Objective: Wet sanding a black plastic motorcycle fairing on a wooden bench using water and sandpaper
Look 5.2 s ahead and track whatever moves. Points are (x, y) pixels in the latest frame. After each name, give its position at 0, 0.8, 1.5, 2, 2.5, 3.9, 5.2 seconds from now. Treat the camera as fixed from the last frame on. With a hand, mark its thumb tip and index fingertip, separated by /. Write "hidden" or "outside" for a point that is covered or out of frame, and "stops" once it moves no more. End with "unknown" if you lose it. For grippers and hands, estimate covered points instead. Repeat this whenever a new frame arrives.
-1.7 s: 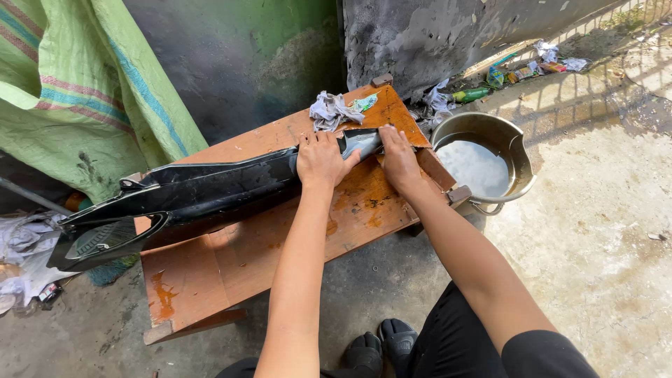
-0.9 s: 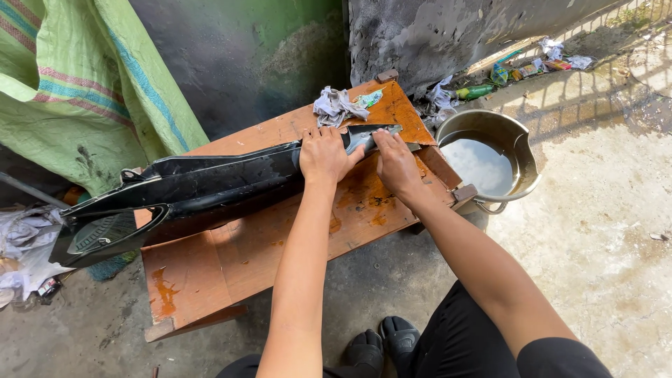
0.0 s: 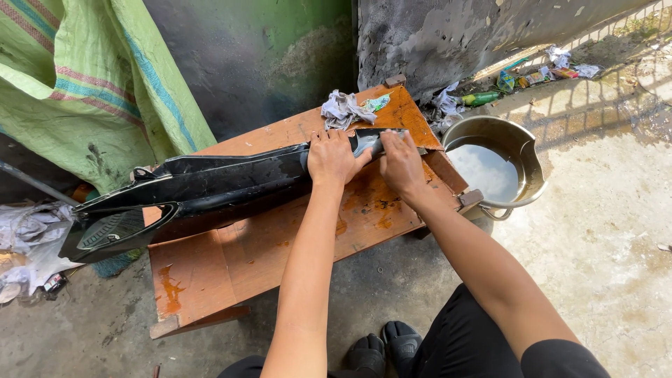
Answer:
right hand: (389, 152)/(381, 132) (406, 144)/(400, 129) (397, 148)/(386, 130) (402, 148)/(391, 130) (409, 148)/(398, 129) (392, 148)/(379, 131) (398, 148)/(387, 130)

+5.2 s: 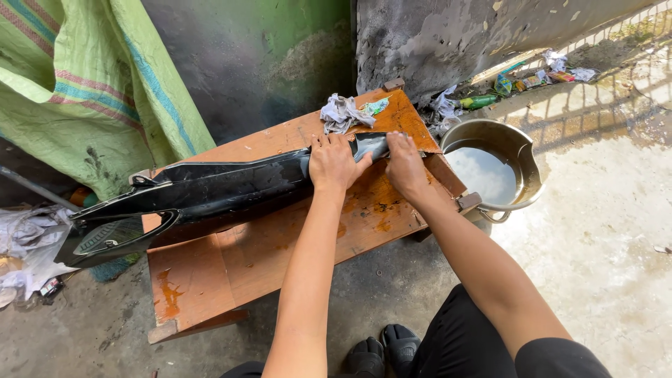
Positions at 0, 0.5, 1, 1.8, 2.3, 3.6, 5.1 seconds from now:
left hand: (371, 154)/(337, 139) (371, 154)/(337, 139) (372, 154)/(337, 139) (373, 153)/(337, 139) (358, 177)/(338, 138) (359, 172)/(324, 137) (357, 168)/(322, 139)
right hand: (397, 150)/(386, 133) (400, 154)/(388, 130) (404, 151)/(396, 127) (389, 157)/(379, 137) (396, 153)/(394, 129) (386, 153)/(379, 129) (379, 148)/(367, 130)

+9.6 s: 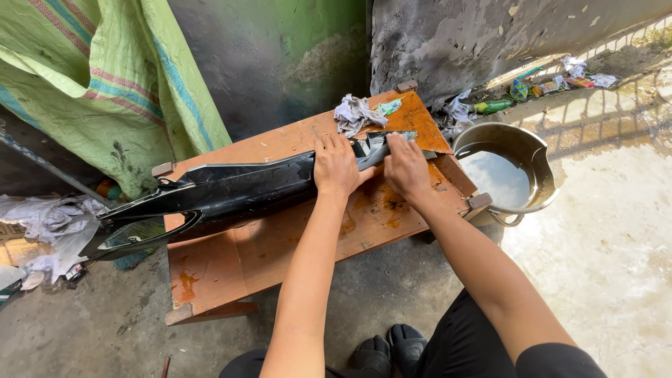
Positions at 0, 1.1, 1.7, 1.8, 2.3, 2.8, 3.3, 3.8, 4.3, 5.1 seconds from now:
left hand: (375, 170)/(338, 140) (373, 173)/(338, 139) (373, 164)/(337, 139) (356, 148)/(336, 139) (356, 149)/(336, 136) (372, 168)/(336, 138) (356, 151)/(335, 137) (352, 150)/(334, 138) (349, 150)/(336, 137) (371, 173)/(337, 137)
right hand: (390, 155)/(388, 133) (389, 145)/(389, 129) (377, 156)/(375, 136) (370, 165)/(365, 145) (371, 166)/(366, 144) (374, 165)/(372, 145) (371, 166)/(370, 145) (368, 167)/(369, 145) (366, 160)/(369, 142) (377, 146)/(379, 129)

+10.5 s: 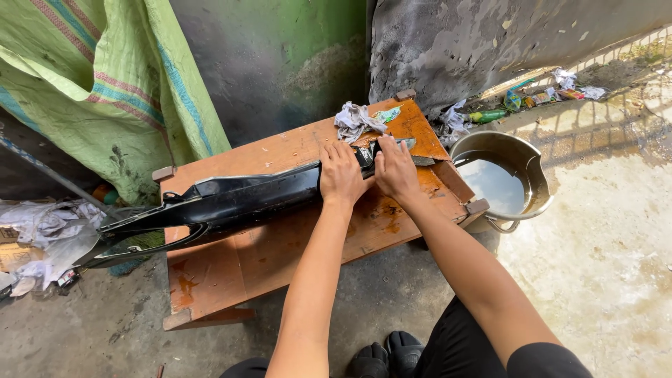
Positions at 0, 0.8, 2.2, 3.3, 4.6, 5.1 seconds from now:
left hand: (374, 172)/(341, 143) (341, 152)/(335, 140) (375, 164)/(343, 140) (377, 173)/(339, 143) stops
right hand: (379, 152)/(380, 137) (371, 171)/(370, 148) (382, 153)/(383, 134) (377, 154)/(372, 136) (377, 164)/(366, 145) (378, 162)/(366, 140)

